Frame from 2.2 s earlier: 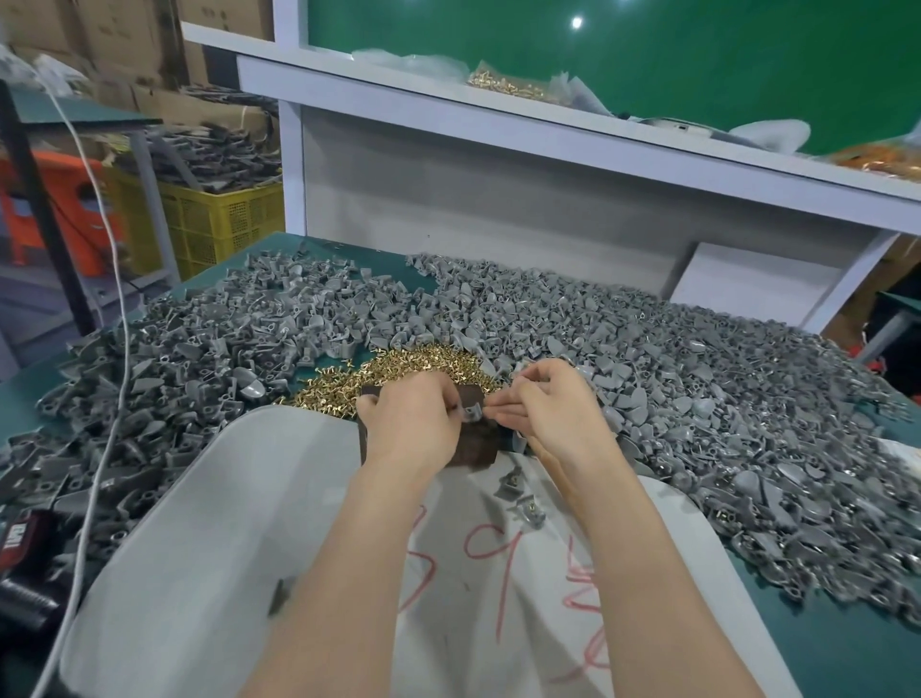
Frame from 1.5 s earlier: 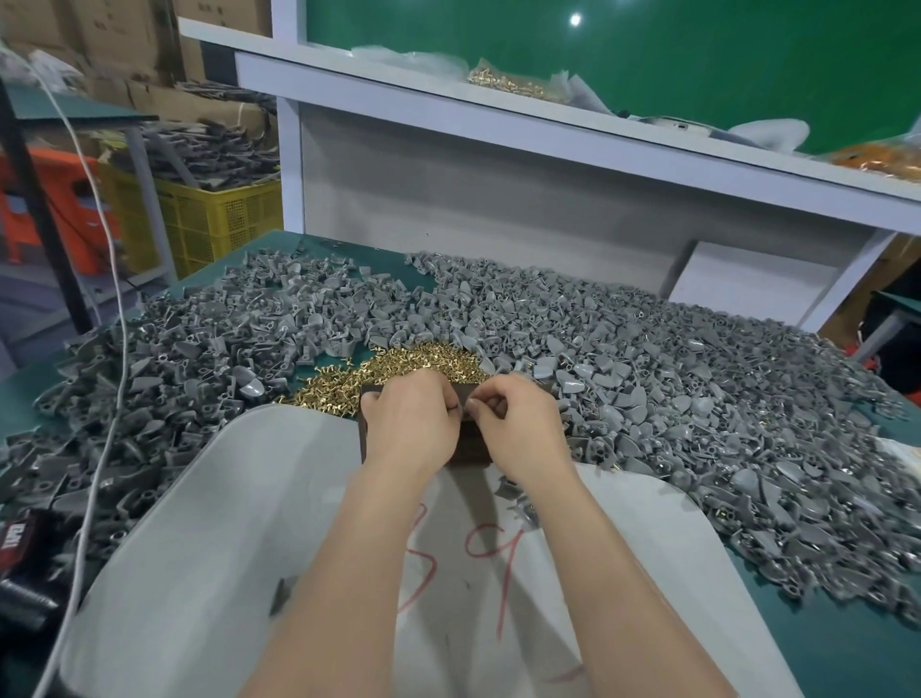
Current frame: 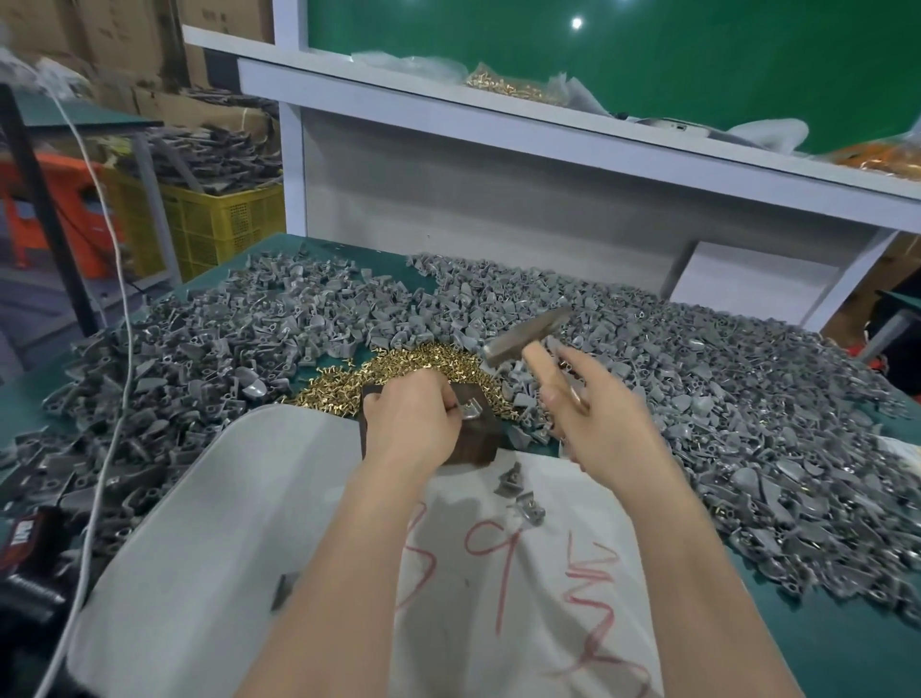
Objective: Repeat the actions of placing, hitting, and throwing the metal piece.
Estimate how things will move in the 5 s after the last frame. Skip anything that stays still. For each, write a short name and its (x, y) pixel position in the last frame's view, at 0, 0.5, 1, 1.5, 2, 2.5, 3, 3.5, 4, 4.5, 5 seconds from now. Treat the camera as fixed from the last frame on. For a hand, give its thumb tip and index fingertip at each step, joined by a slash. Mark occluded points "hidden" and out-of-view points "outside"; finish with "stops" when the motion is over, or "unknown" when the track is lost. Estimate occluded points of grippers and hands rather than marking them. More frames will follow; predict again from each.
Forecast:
wooden-handled hammer: (550, 374) (534, 349) (531, 366) (548, 403) (497, 405) stops
small gray metal piece: (471, 409) (468, 406) (466, 407) (465, 407) (504, 358) hidden hidden hidden hidden hidden hidden
small gray metal piece: hidden hidden hidden hidden hidden hidden (385, 323) (450, 341) (419, 331) (366, 313) (440, 350)
left hand: (449, 399)/(457, 403) (449, 397)/(449, 408) (449, 390)/(449, 400) (447, 391)/(452, 400) (451, 360)/(449, 345) (304, 363)/(295, 341) (322, 352)/(312, 331) (431, 344)/(436, 320) (415, 331)/(413, 329) (354, 320)/(359, 320) (428, 343)/(426, 342)
right hand: (541, 387)/(548, 350) (536, 373)/(529, 315) (533, 377)/(525, 323) (538, 390)/(535, 379) (510, 348)/(504, 339) (346, 355)/(335, 334) (389, 330)/(391, 325) (458, 352)/(457, 342) (443, 324)/(444, 330) (425, 384)/(433, 370) (452, 340)/(449, 341)

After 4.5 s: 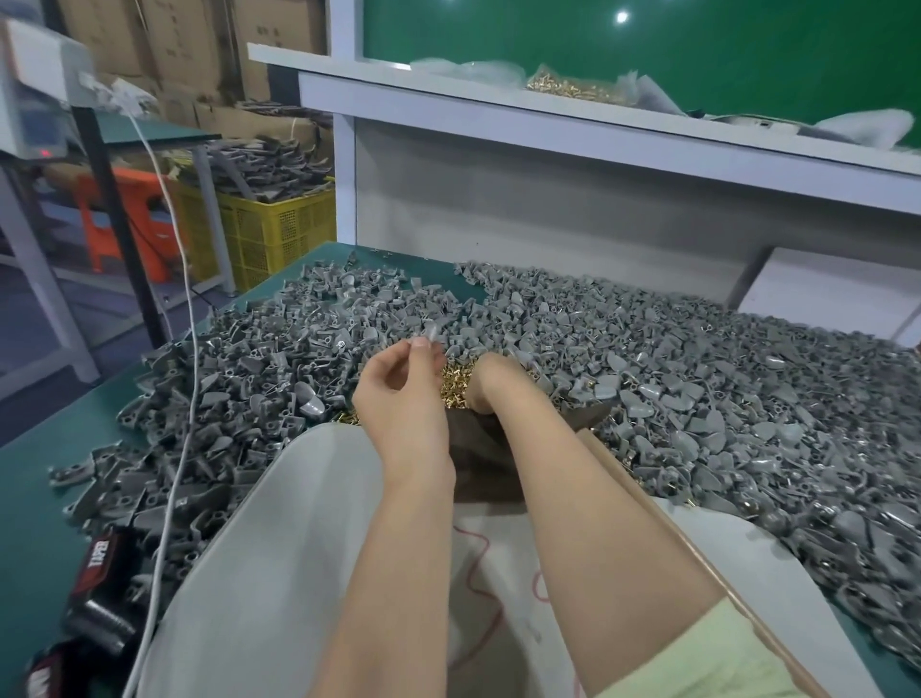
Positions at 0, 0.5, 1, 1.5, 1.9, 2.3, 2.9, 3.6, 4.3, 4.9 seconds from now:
wooden-handled hammer: (607, 458) (607, 458) (607, 458) (607, 458) (622, 446) (633, 437) (647, 426) (655, 421) (623, 423) hidden
small gray metal piece: (429, 332) (504, 372) (535, 433) (529, 436) (524, 433) (527, 432) (534, 435) (534, 434) (531, 432) (548, 422)
left hand: (417, 340)/(421, 340) (492, 364)/(490, 363) (512, 420)/(523, 426) (517, 418)/(524, 426) (513, 419)/(519, 424) (514, 419)/(521, 431) (513, 422)/(522, 431) (512, 420)/(517, 431) (511, 418)/(516, 422) (533, 407)/(544, 413)
right hand: (480, 402)/(487, 386) (513, 359)/(510, 360) (567, 403)/(561, 400) (532, 420)/(528, 427) (531, 420)/(533, 430) (535, 420)/(527, 426) (624, 429)/(623, 412) (628, 406)/(613, 342) (604, 430)/(596, 381) (555, 406)/(552, 385)

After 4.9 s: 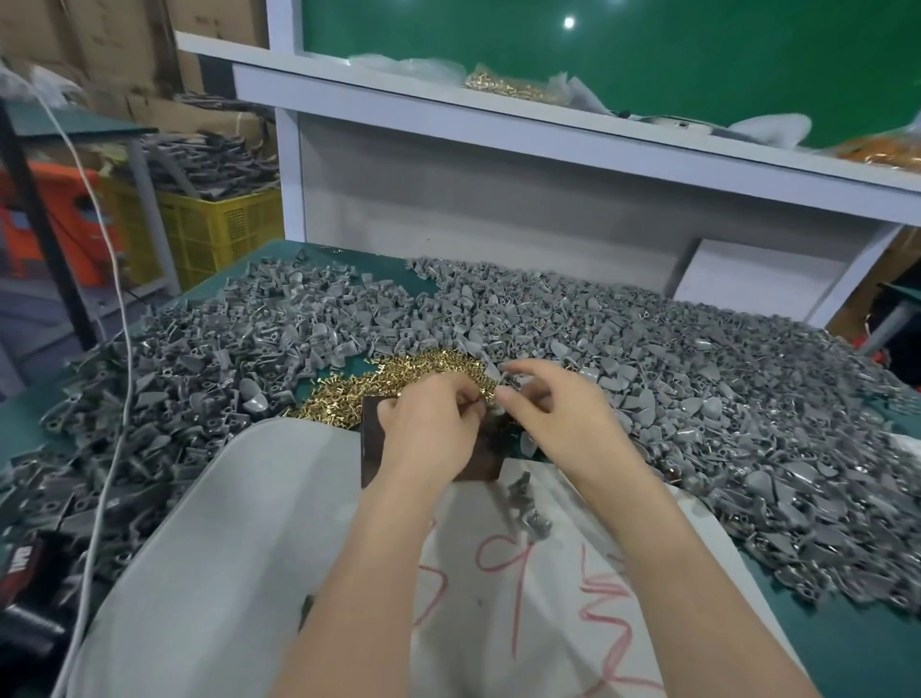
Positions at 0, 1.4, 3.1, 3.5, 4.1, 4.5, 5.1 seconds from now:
wooden-handled hammer: hidden (512, 432) (512, 432) (512, 432) (512, 432) (524, 429) (541, 426)
small gray metal piece: hidden (440, 334) (424, 340) (474, 414) stops
left hand: (477, 392)/(486, 396) (428, 341)/(435, 323) (416, 342)/(418, 345) (456, 397)/(467, 398) (453, 402)/(460, 409) (448, 408)/(453, 405) (451, 406)/(464, 414)
right hand: (496, 388)/(494, 370) (443, 347)/(441, 328) (425, 374)/(436, 374) (488, 367)/(483, 360) (480, 402)/(476, 406) (492, 399)/(481, 402) (543, 441)/(556, 442)

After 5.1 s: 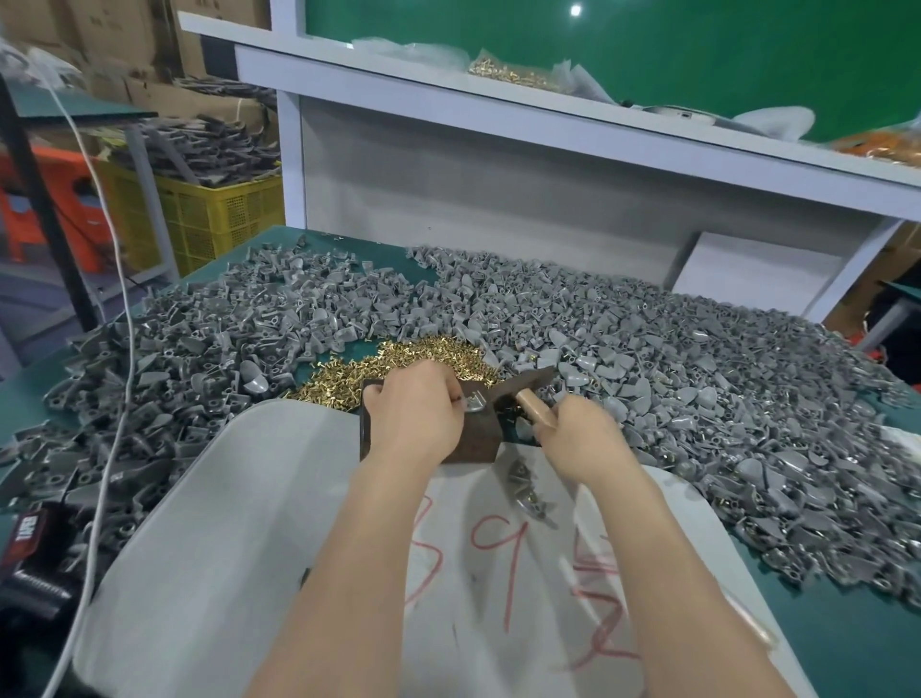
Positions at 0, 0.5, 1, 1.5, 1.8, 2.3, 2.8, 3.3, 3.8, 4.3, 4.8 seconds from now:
wooden-handled hammer: (538, 410) (527, 392) (554, 350) (536, 386) (535, 397) (516, 385) stops
small gray metal piece: hidden hidden hidden hidden hidden hidden hidden (447, 321) (390, 316) (389, 315) (467, 359)
left hand: (449, 390)/(463, 398) (452, 390)/(462, 397) (452, 389)/(457, 393) (455, 391)/(460, 394) (453, 382)/(462, 392) (372, 322)/(372, 301) (303, 357)/(286, 336) (436, 328)/(445, 313) (383, 319)/(375, 315) (383, 319)/(378, 318) (459, 353)/(456, 353)
right hand: (540, 426)/(552, 428) (517, 397)/(500, 352) (537, 361)/(531, 311) (522, 397)/(512, 372) (526, 396)/(530, 405) (545, 286)/(594, 261) (344, 358)/(342, 353) (445, 328)/(451, 327) (428, 355)/(438, 353) (413, 379)/(428, 374) (491, 348)/(471, 348)

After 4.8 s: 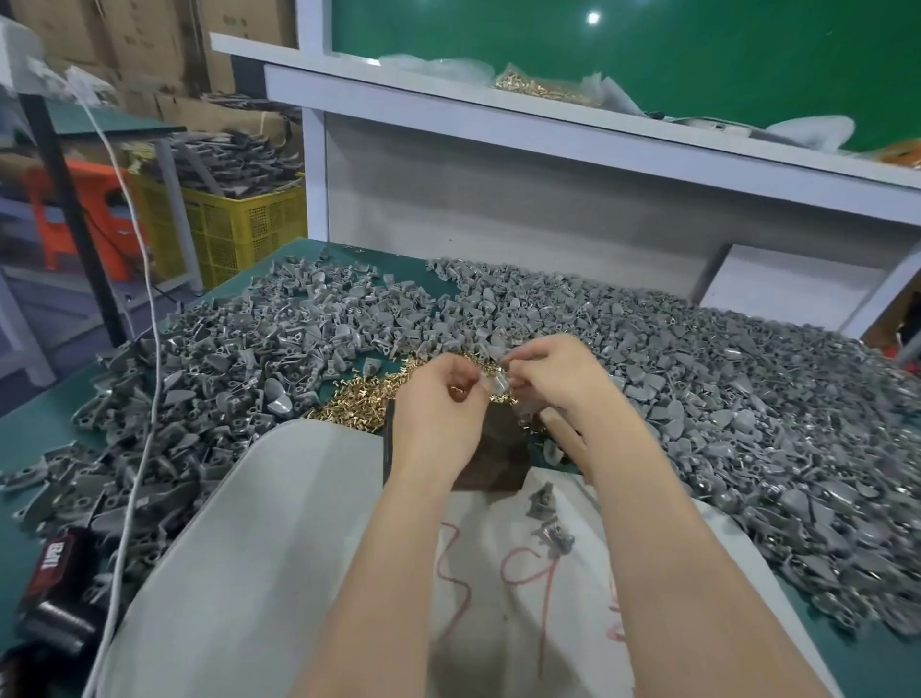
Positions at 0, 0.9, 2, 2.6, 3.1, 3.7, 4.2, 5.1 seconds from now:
wooden-handled hammer: (570, 439) (570, 439) (587, 394) (568, 413) (558, 417) (555, 459) stops
small gray metal piece: (495, 381) (501, 427) (503, 425) (496, 423) (491, 426) (502, 418) hidden hidden
left hand: (487, 375)/(484, 376) (488, 409)/(493, 420) (483, 413)/(489, 418) (479, 410)/(480, 416) (474, 411)/(479, 417) (485, 399)/(486, 400) (351, 363)/(347, 339) (481, 347)/(488, 327)
right hand: (518, 369)/(498, 368) (507, 414)/(509, 423) (584, 399)/(583, 354) (570, 410)/(555, 367) (565, 415)/(548, 367) (539, 392)/(533, 393) (466, 335)/(474, 299) (473, 323)/(472, 343)

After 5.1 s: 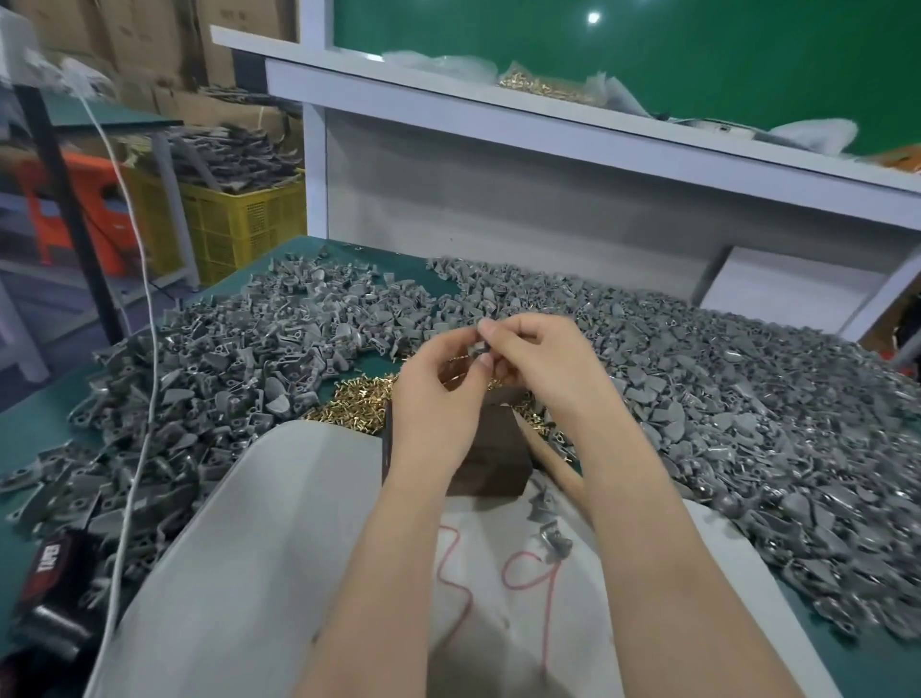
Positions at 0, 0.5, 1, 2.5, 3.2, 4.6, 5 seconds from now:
wooden-handled hammer: (553, 461) (553, 461) (553, 461) (553, 461) hidden (540, 432) hidden
small gray metal piece: (481, 345) (390, 332) (394, 333) (485, 379) (494, 428) (494, 427) (486, 427)
left hand: (484, 349)/(492, 329) (379, 334)/(377, 335) (381, 333)/(382, 334) (476, 365)/(471, 365) (474, 413)/(479, 416) stops
right hand: (477, 324)/(475, 345) (426, 386)/(441, 371) (432, 389)/(436, 375) (508, 357)/(490, 346) (505, 416)/(500, 423) (546, 451)/(562, 454) (491, 415)/(487, 417)

